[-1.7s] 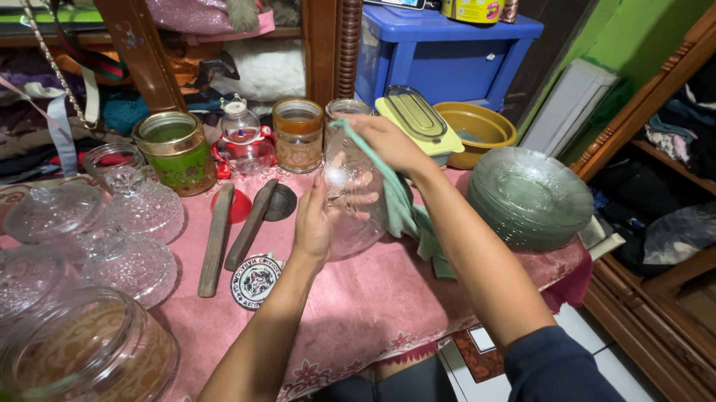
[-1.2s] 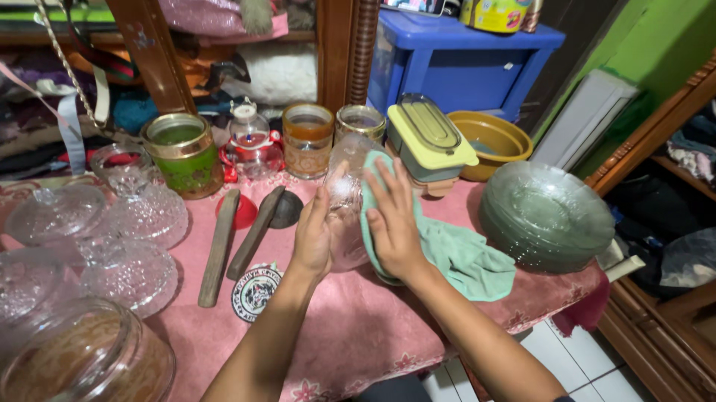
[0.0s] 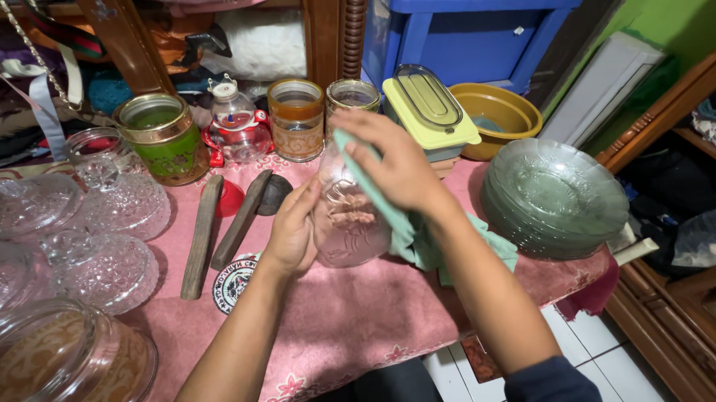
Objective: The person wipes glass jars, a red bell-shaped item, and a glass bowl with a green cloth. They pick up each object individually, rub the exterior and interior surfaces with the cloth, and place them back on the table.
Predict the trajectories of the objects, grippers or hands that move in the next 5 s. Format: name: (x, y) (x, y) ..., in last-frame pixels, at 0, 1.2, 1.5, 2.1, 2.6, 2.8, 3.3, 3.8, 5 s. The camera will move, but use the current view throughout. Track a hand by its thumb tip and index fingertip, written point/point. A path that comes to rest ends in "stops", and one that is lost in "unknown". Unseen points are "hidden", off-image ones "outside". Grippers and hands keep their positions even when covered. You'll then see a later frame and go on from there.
clear patterned glass bowl: (351, 203) (334, 202) (346, 207) (340, 207) (351, 204) (352, 199) (351, 203) (333, 171) (359, 186)
green cloth: (431, 232) (443, 246) (455, 242) (450, 249) (439, 243) (445, 245) (458, 252) (454, 249) (440, 239)
left hand: (314, 180)/(346, 164) (281, 171)/(320, 156) (294, 169)/(324, 153) (286, 164)/(307, 160) (297, 172)/(328, 175) (294, 171)/(327, 172) (298, 173)/(326, 177) (238, 169)/(266, 151) (261, 163)/(297, 158)
right hand: (352, 148)/(337, 123) (383, 188)/(383, 156) (335, 195)/(315, 164) (394, 190)/(391, 160) (363, 151)/(352, 127) (410, 149)/(390, 142) (372, 195)/(353, 159) (428, 172)/(416, 135) (446, 143)/(419, 146)

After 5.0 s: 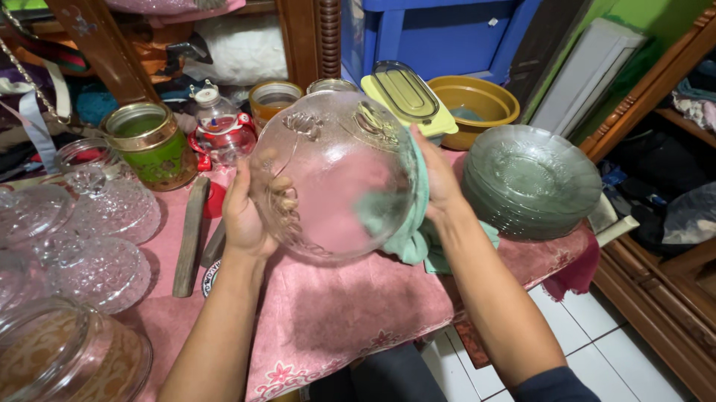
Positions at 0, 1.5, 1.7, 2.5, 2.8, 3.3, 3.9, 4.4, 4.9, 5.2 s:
clear patterned glass bowl: (333, 176) (317, 176) (316, 180) (330, 177) (326, 164) (327, 166) (317, 173) (332, 171) (336, 167) (326, 174)
left hand: (236, 160)/(271, 153) (298, 184)/(271, 143) (296, 185)/(273, 141) (287, 196)/(280, 144) (334, 221)/(287, 143) (322, 199)/(282, 150) (301, 183)/(274, 159) (327, 200)/(286, 144) (343, 214)/(296, 148) (314, 199)/(277, 140)
right hand: (415, 130)/(391, 135) (326, 246)/(312, 224) (339, 231)/(320, 211) (325, 234)/(311, 203) (333, 219)/(319, 196) (356, 214)/(322, 207) (333, 251)/(305, 232) (334, 233)/(325, 206) (347, 230)/(331, 229) (336, 221)/(328, 195)

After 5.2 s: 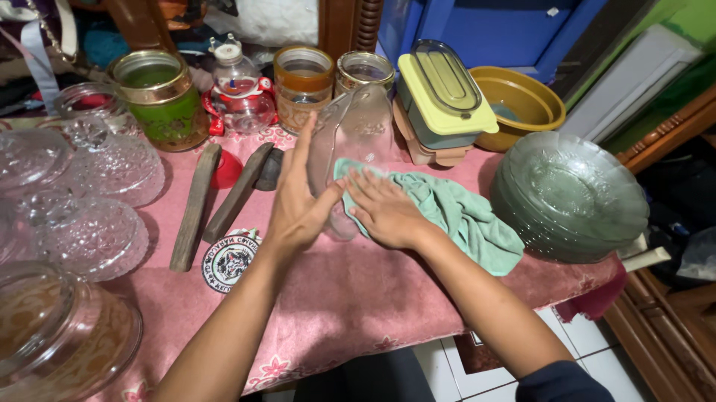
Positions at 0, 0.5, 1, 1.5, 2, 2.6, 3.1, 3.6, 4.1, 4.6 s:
left hand: (337, 187)/(305, 115) (359, 219)/(298, 115) (338, 173)/(297, 130) (353, 198)/(302, 120) (363, 204)/(307, 114) (354, 204)/(292, 123) (341, 176)/(306, 128) (328, 161)/(290, 122) (329, 169)/(308, 123) (318, 158)/(301, 123)
right hand: (352, 210)/(347, 180) (346, 220)/(333, 204) (351, 224)/(335, 204) (348, 220)/(337, 198) (359, 221)/(338, 214) (348, 221)/(336, 210) (348, 225)/(332, 207) (345, 220)/(342, 181) (318, 208)/(310, 176) (343, 226)/(337, 194)

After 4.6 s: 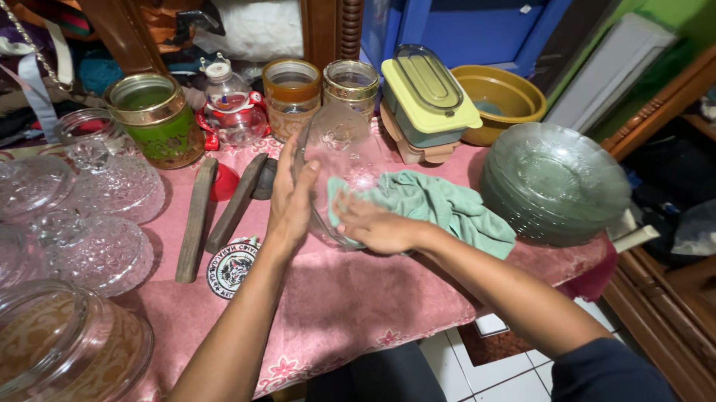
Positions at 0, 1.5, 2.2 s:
green cloth: (432, 210) (433, 218) (443, 189)
left hand: (313, 164)/(294, 133) (332, 174)/(310, 137) (326, 173)/(306, 131)
right hand: (343, 227)/(335, 198) (374, 208)/(337, 217) (357, 208)/(348, 164)

